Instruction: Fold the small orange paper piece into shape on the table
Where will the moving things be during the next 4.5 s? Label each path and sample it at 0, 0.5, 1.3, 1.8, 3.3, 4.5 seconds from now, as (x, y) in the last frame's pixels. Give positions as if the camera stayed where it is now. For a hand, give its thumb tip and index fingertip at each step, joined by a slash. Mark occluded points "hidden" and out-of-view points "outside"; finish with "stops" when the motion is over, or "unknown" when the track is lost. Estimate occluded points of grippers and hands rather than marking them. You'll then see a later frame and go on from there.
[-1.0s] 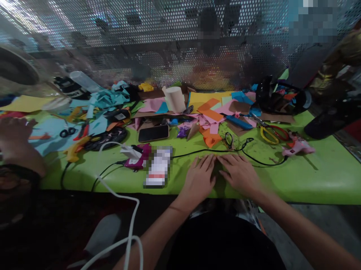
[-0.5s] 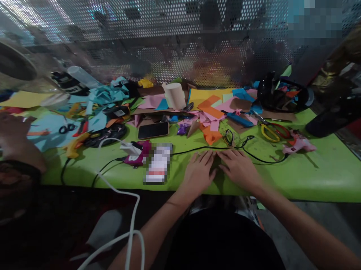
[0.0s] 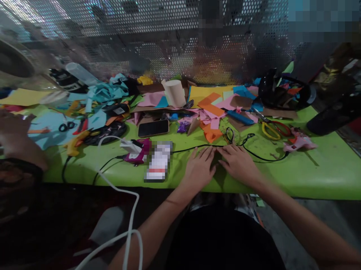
left hand: (215, 166)/(216, 151) (216, 167)/(217, 152) (215, 172)/(217, 157) (219, 176)/(218, 158) (214, 170)/(216, 154) (210, 164)/(216, 159)
right hand: (221, 161)/(217, 150) (221, 164)/(216, 151) (226, 165)/(218, 156) (224, 169)/(219, 160) (228, 161)/(219, 153) (227, 161)/(225, 161)

